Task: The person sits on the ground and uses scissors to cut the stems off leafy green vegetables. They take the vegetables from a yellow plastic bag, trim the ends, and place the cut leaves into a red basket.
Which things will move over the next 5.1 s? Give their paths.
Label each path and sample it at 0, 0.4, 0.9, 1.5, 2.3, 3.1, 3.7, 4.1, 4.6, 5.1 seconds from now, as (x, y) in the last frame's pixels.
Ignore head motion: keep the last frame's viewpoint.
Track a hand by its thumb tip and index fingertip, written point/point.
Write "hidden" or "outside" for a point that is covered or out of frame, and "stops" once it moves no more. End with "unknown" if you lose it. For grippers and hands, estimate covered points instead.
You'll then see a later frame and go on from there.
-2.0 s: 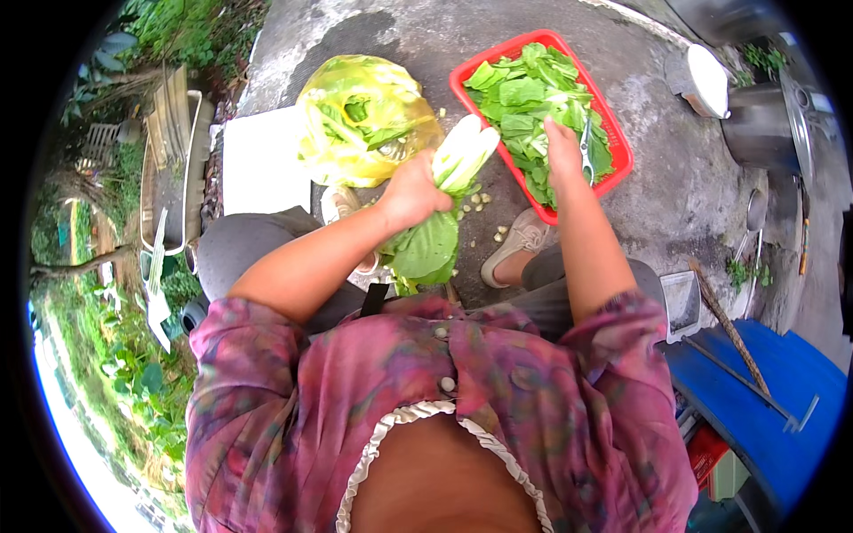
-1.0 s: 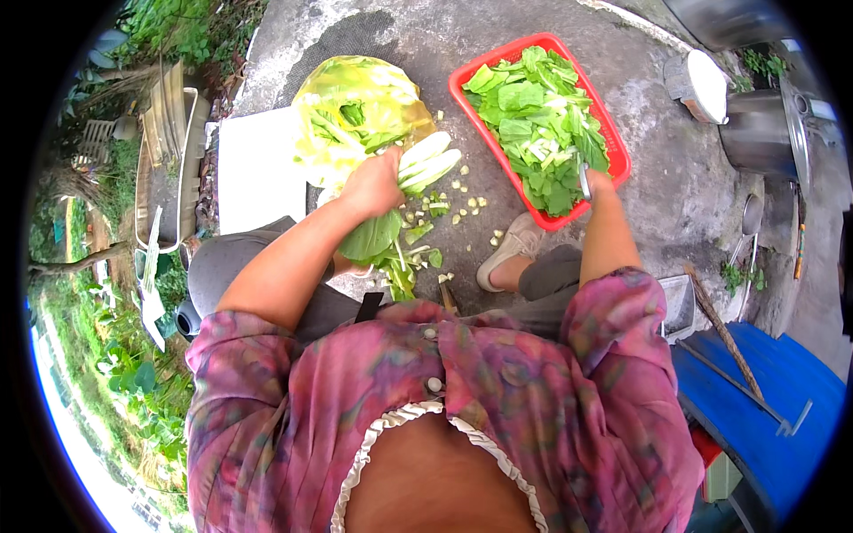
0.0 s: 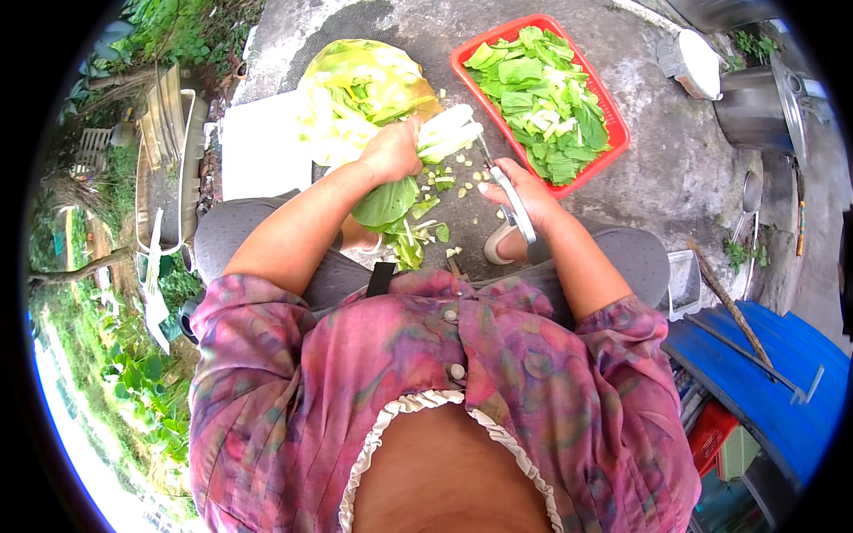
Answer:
metal scissors: (498, 180) (496, 179) (491, 196) (492, 188) (488, 202) (502, 162) (563, 143) (596, 116) (584, 115) (575, 117)
bunch of leafy greens: (416, 163) (417, 164) (410, 182) (414, 185) (407, 197) (430, 166) (443, 121) (535, 116) (522, 116) (500, 126)
left hand: (416, 163)/(418, 139) (418, 171)/(424, 147) (407, 181)/(410, 160) (415, 184)/(420, 163) (403, 189)/(412, 172) (432, 179)/(453, 147) (451, 119)/(459, 98) (541, 114)/(536, 105) (531, 110)/(524, 107) (514, 120)/(508, 114)
right hand: (478, 188)/(486, 171) (475, 187)/(485, 182) (475, 206)/(482, 206) (478, 204)/(481, 195) (478, 216)/(483, 215) (479, 178)/(485, 157) (553, 169)/(542, 140) (582, 142)/(573, 119) (567, 133)/(566, 132) (557, 137)/(556, 134)

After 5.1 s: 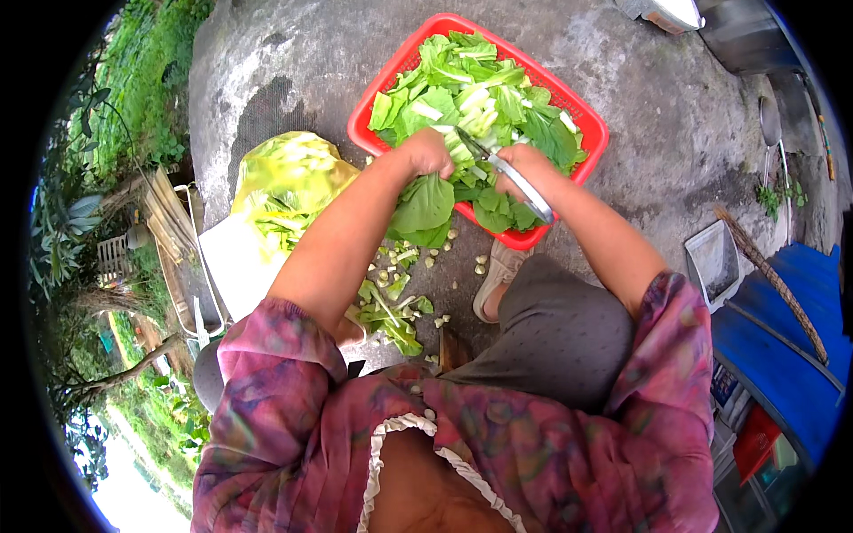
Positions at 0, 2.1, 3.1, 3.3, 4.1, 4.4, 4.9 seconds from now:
metal scissors: (500, 165) (515, 155) (495, 146) (507, 142) (570, 183) (553, 171) (520, 173)
bunch of leafy greens: (433, 191) (461, 148) (441, 139) (427, 135) (441, 122) stops
yellow plastic bag: (291, 187) (291, 187) (291, 187) (291, 187) (291, 187) (307, 201) (311, 213)
left hand: (445, 177)/(439, 168) (469, 147)/(471, 141) (440, 141)/(436, 137) (437, 127)/(420, 84) (433, 149)/(434, 91) (300, 281)/(311, 247) (312, 322)/(326, 313)
right hand: (499, 185)/(497, 181) (507, 163)/(502, 150) (489, 165)/(481, 151) (500, 161)/(493, 145) (547, 180)/(572, 165) (548, 190)/(567, 165) (325, 248)/(321, 247)

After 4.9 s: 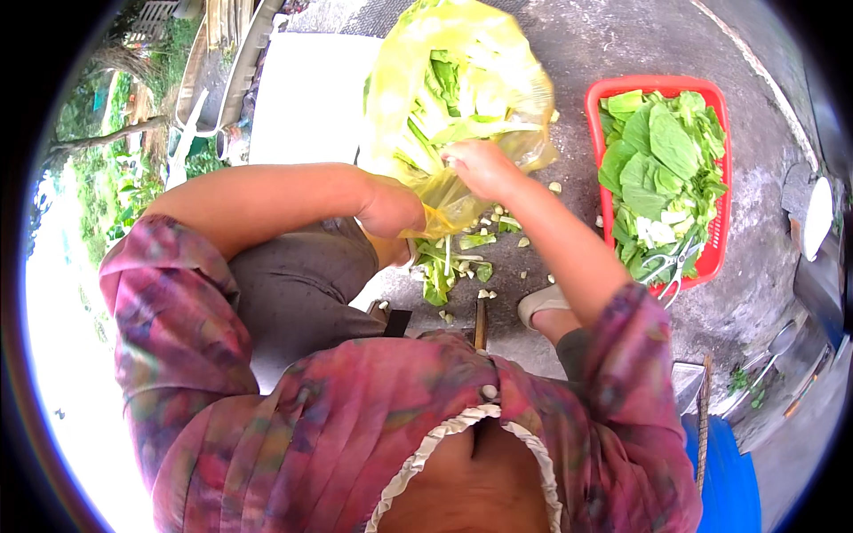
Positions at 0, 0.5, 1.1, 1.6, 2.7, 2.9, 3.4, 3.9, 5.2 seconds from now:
yellow plastic bag: (456, 109) (455, 104) (456, 111) (458, 112) (465, 116) (463, 118) (462, 125) (460, 99) (514, 243)
bunch of leafy greens: hidden hidden hidden hidden (419, 135) (422, 141) (414, 122) (455, 147) (604, 354)
left hand: (395, 239)/(411, 235) (398, 242)/(422, 247) (396, 247)/(421, 248) (400, 249)/(422, 242) (399, 251)/(413, 242) (402, 252)/(419, 244) (398, 258)/(414, 250) (402, 221)/(424, 208) (570, 358)/(662, 316)
right hand: (459, 164)/(449, 157) (456, 148)/(463, 136) (462, 135)/(470, 132) (429, 192)/(437, 180) (433, 152)/(438, 154) (433, 159)/(430, 157) (430, 116)/(430, 115) (490, 140)/(490, 138) (644, 406)/(653, 381)

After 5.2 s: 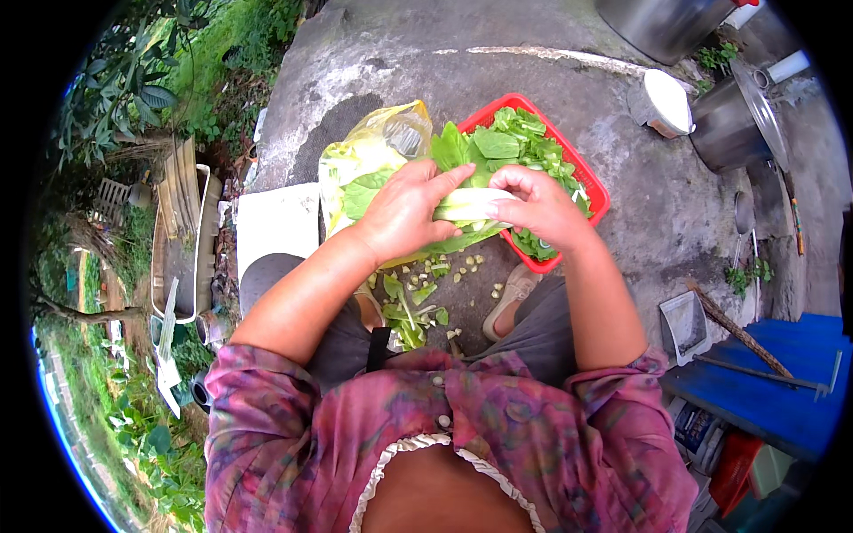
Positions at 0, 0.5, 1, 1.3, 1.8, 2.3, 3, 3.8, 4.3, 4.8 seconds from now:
bunch of leafy greens: (446, 203) (427, 191) (368, 180) (379, 185) (386, 182) (381, 180) (457, 205) (465, 239) (446, 237) (420, 233)
head of bok choy: (473, 213) (468, 224) (498, 215) (506, 212) (472, 260) (479, 256) (469, 204) (477, 233) hidden hidden
left hand: (447, 231)/(465, 173) (439, 208)/(448, 176) (344, 136)/(389, 125) (347, 139)/(392, 134) (364, 144)/(398, 129) (400, 167)/(408, 142) (461, 213)/(448, 184) (478, 272)/(484, 180) (457, 245)/(466, 222) (415, 250)/(410, 217)
right hand: (488, 206)/(490, 200) (494, 202)/(481, 179) (547, 162)/(535, 140) (542, 161)/(528, 147) (475, 210)/(456, 199) (471, 192)/(457, 186) (464, 170)/(477, 133) (509, 172)/(510, 132) (518, 148)/(509, 149) (559, 228)/(575, 219)

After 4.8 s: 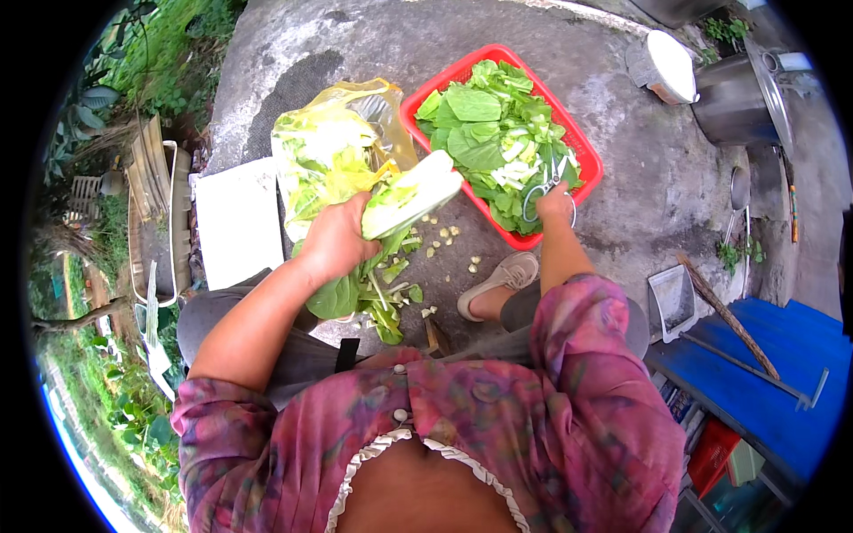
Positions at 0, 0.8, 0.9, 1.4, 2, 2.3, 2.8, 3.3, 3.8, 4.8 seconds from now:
metal scissors: (550, 191) (568, 206) (570, 213) (463, 317) (463, 299) (462, 299) (473, 294) (470, 291) (482, 287) (626, 223)
bunch of leafy greens: (380, 224) (374, 225) (372, 225) (380, 227) (382, 236) (379, 241) (380, 247) (380, 251) (375, 245) (479, 181)
left hand: (375, 247)/(368, 205) (379, 245)/(382, 209) (372, 240)/(375, 205) (362, 245)/(364, 227) (365, 251)/(372, 234) (361, 251)/(370, 236) (372, 257)/(382, 230) (379, 269)/(391, 240) (370, 265)/(389, 235) (481, 205)/(498, 171)
right hand: (545, 197)/(563, 187) (553, 193)/(561, 193) (553, 191)/(562, 192) (463, 270)/(470, 247) (464, 275)/(466, 267) (466, 279)/(469, 278) (468, 280)/(469, 266) (469, 275)/(471, 270) (474, 271)/(478, 265) (560, 190)/(546, 167)

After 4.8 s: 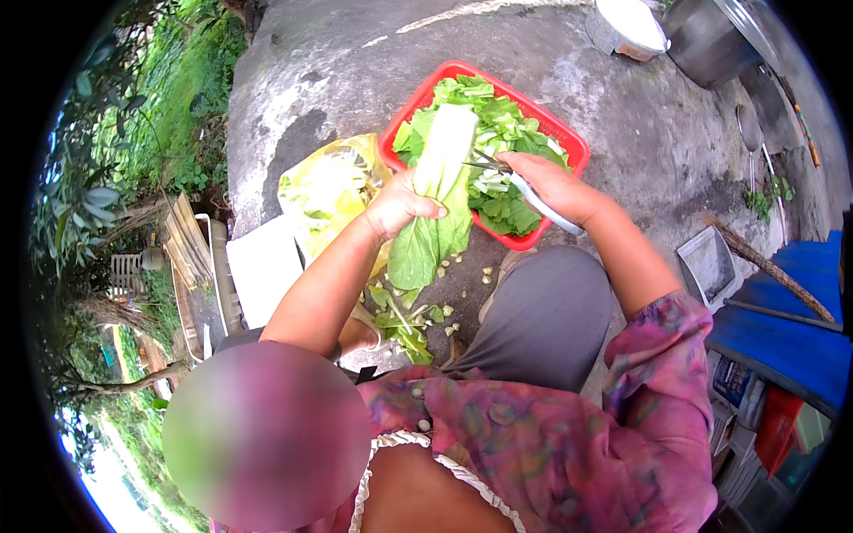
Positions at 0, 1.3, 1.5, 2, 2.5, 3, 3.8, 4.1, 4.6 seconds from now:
metal scissors: (521, 184) (529, 179) (527, 191) (527, 189) (526, 184) (523, 192) (524, 194) (522, 190) (541, 192)
bunch of leafy greens: (437, 193) (453, 186) (460, 175) (472, 174) (473, 176) (482, 176) (486, 188) (482, 198) (454, 148)
left hand: (442, 214)/(455, 179) (465, 185)/(473, 177) (472, 171)/(482, 167) (480, 148)/(492, 160) (475, 172)/(487, 168) (483, 175)/(492, 175) (488, 179)/(495, 187) (489, 186)/(489, 191) (485, 171)/(492, 131)
right hand: (517, 179)/(499, 161) (525, 200)/(516, 183) (529, 208)/(514, 182) (521, 205)/(509, 188) (524, 201)/(512, 178) (523, 208)/(504, 182) (525, 210)/(513, 199) (525, 207)/(513, 195) (540, 210)/(528, 196)

